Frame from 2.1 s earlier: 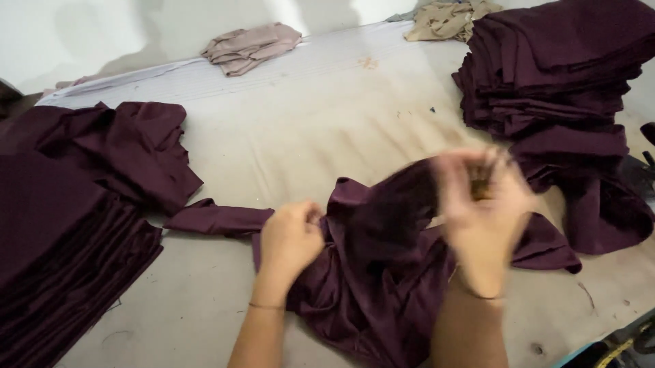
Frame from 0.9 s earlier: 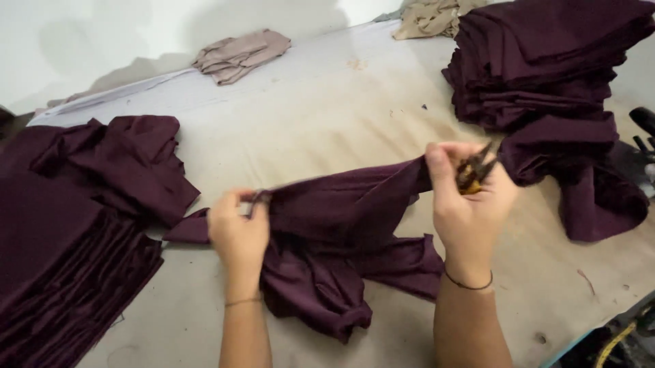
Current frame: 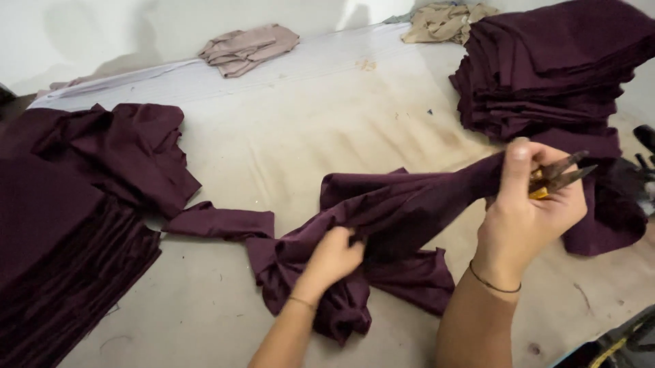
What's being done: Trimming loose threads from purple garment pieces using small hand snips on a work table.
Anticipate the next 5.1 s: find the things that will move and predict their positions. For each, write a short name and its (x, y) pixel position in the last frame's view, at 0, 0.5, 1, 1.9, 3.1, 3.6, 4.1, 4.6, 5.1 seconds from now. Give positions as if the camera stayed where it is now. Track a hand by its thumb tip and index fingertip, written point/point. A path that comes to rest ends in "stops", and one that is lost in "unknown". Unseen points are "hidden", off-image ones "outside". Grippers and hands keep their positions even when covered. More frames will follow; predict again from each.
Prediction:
purple garment piece: (368, 230) (340, 209) (357, 232) (334, 215) (314, 227) (314, 230) (302, 234) (309, 239) (327, 216)
yellow-handled thread snips: (548, 182) (575, 178) (580, 172) (569, 164) (519, 156) (560, 173) (429, 163) (417, 191) (474, 169)
left hand: (361, 242)/(364, 245) (185, 94)/(199, 96) (309, 202)/(298, 200) (167, 233)/(166, 229) (206, 236)/(174, 257) (198, 290)/(171, 287) (277, 236)/(238, 261) (276, 251)/(263, 248) (273, 242)/(274, 243)
right hand: (523, 144)/(519, 154) (561, 144)/(559, 150) (544, 143)/(544, 156) (551, 136)/(549, 142) (491, 148)/(489, 139) (551, 152)/(573, 157) (400, 167)/(396, 149) (367, 201)/(373, 189) (441, 152)/(446, 162)

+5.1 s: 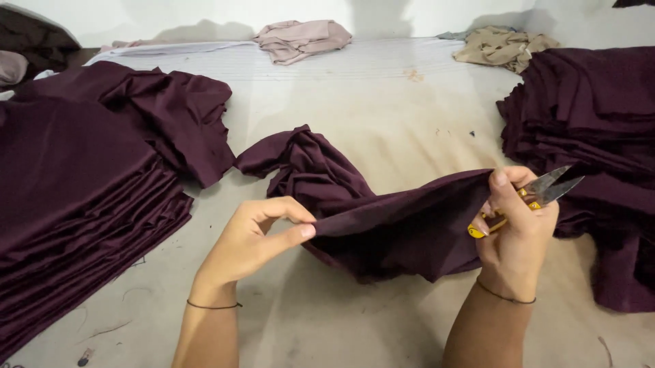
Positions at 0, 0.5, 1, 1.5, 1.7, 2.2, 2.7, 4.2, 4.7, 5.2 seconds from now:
purple garment piece: (368, 215) (377, 211) (376, 222) (383, 217) (385, 215) (365, 232) (355, 237) (375, 241) (372, 242) (349, 245)
yellow-handled thread snips: (529, 197) (532, 194) (535, 199) (549, 204) (575, 209) (553, 187) (414, 231) (488, 212) (495, 207) (433, 198)
left hand: (313, 229)/(313, 230) (331, 204)/(325, 204) unknown
right hand: (497, 173)/(499, 184) (502, 170)/(507, 184) (501, 174)/(500, 187) (518, 172)/(517, 187) (563, 170)/(564, 191) (523, 161)/(531, 149) (373, 223)/(380, 234) (448, 186)/(451, 213) (451, 186)/(460, 217) (425, 215)/(414, 180)

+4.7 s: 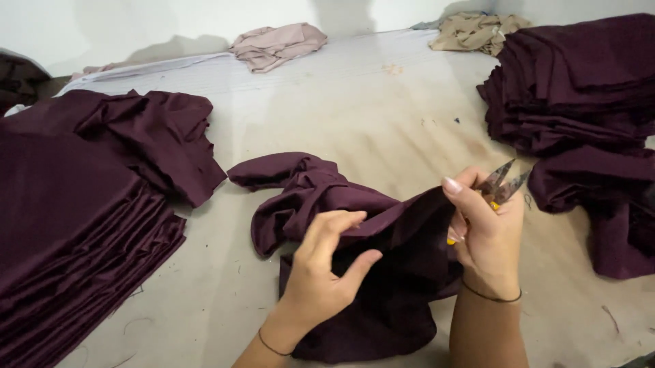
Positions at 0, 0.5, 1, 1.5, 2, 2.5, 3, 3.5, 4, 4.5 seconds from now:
purple garment piece: (374, 245) (351, 252) (346, 246) (341, 238) (344, 244) (344, 238) (346, 238) (347, 238) (355, 253) (362, 248)
yellow-handled thread snips: (491, 196) (429, 193) (404, 255) (389, 258) (409, 244) (391, 263) (384, 264) (401, 264) (491, 195) (502, 180)
left hand: (372, 247)/(362, 218) (320, 235)/(318, 234) (326, 252)/(319, 248) (339, 257)/(330, 257) (333, 255)/(320, 257) (338, 257)/(327, 257) (344, 261)/(334, 262) (346, 261)/(335, 261) (315, 245)/(310, 241) (270, 237)/(245, 252)
right hand: (446, 180)/(458, 210) (423, 211)/(408, 177) (385, 262)/(383, 238) (373, 267)/(376, 243) (389, 256)/(392, 229) (371, 267)/(384, 250) (371, 266)/(384, 254) (376, 287)/(385, 249) (446, 185)/(451, 180) (468, 164)/(468, 153)

